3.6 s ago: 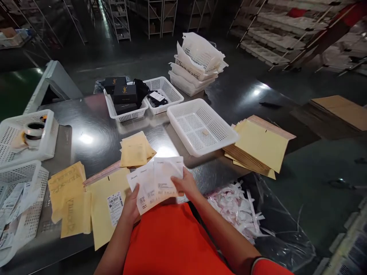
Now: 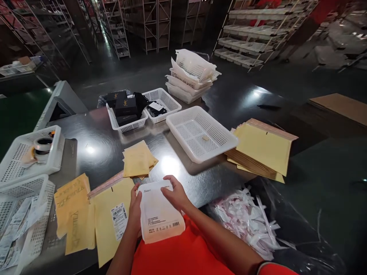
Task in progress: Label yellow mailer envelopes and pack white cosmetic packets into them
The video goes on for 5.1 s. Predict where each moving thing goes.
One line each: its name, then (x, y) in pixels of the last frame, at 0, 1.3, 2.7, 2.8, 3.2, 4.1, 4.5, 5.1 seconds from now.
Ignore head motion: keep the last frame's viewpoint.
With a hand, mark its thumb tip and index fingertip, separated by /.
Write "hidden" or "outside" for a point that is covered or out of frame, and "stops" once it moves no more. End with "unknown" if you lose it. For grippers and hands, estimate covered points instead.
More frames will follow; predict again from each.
small yellow envelope with handwriting: (80, 228) (80, 228) (80, 228) (80, 228) (80, 228) (117, 201) (119, 218) (115, 207)
bunch of white cosmetic packets: (160, 211) hidden (142, 195) (142, 192) (144, 188) (156, 192) (141, 204) (137, 214)
small tan item: (205, 138) (199, 132) (146, 198) (147, 195) (147, 191) (159, 194) hidden hidden
right hand: (163, 188)/(165, 180) (197, 135)/(198, 136) (150, 199)/(151, 199) (146, 217)/(148, 199) (152, 201)/(153, 194) (160, 206)/(163, 198) (150, 214)/(150, 209) (147, 216)/(144, 215)

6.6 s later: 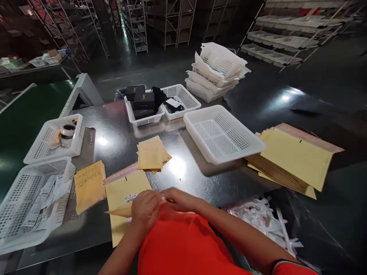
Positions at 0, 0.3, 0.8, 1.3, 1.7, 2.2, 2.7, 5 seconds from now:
small yellow envelope with handwriting: (123, 211) (160, 202) (169, 203) (166, 197) (164, 182) (169, 153) (150, 158) hidden
large yellow mailer with shipping label: (127, 195) (127, 195) (127, 195) (127, 195) (127, 195) (135, 202) (131, 208) hidden
left hand: (159, 198)/(162, 199) (153, 194)/(158, 200) (163, 197)/(166, 198) (144, 197)/(146, 197) (132, 180)/(134, 176) (126, 185)/(125, 179) (122, 186)/(123, 187) unknown
right hand: (165, 202)/(161, 205) (156, 198)/(152, 190) (162, 193)/(162, 194) (184, 192)/(182, 182) (175, 187)/(173, 180) (175, 156)/(174, 153) (155, 162)/(155, 160) unknown

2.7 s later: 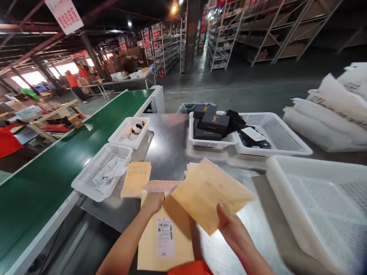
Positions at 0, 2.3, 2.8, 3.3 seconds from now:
large yellow mailer with shipping label: (165, 229) hidden (195, 261) outside

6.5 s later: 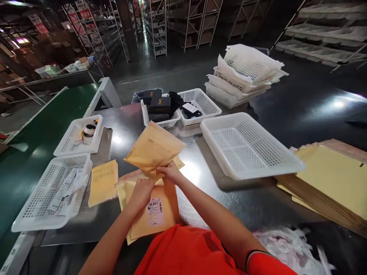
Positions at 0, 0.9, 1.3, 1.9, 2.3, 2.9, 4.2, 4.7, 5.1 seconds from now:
small yellow padded envelope: (155, 148) (151, 162) hidden hidden hidden hidden hidden hidden hidden
small yellow padded envelope: hidden hidden (168, 162) (168, 162) (168, 162) (168, 162) (168, 162) (168, 162) (160, 154)
large yellow mailer with shipping label: hidden (157, 210) (155, 205) (172, 227) (176, 241) (162, 256) (156, 225) hidden hidden
pink adhesive backing strip: hidden hidden hidden hidden hidden (246, 194) hidden hidden (172, 176)
right hand: (156, 170)/(157, 165) (183, 159)/(182, 140) (177, 175)/(172, 170) (196, 176)/(192, 177) (171, 195)/(169, 201) (250, 175)/(255, 185) (171, 194)/(175, 194) (186, 172)/(186, 175) (172, 161)/(173, 163)

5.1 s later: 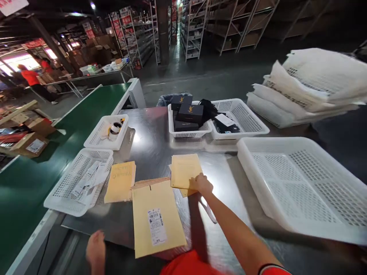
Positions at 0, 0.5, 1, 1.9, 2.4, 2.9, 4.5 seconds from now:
large yellow mailer with shipping label: (157, 218) (161, 221) (180, 227) (194, 242) (200, 252) (178, 272) (193, 268)
right hand: (194, 177)/(195, 180) (197, 190)/(200, 188) (186, 187)/(186, 178) (236, 238)/(237, 235) (194, 265)/(203, 265) outside (258, 220)/(256, 205)

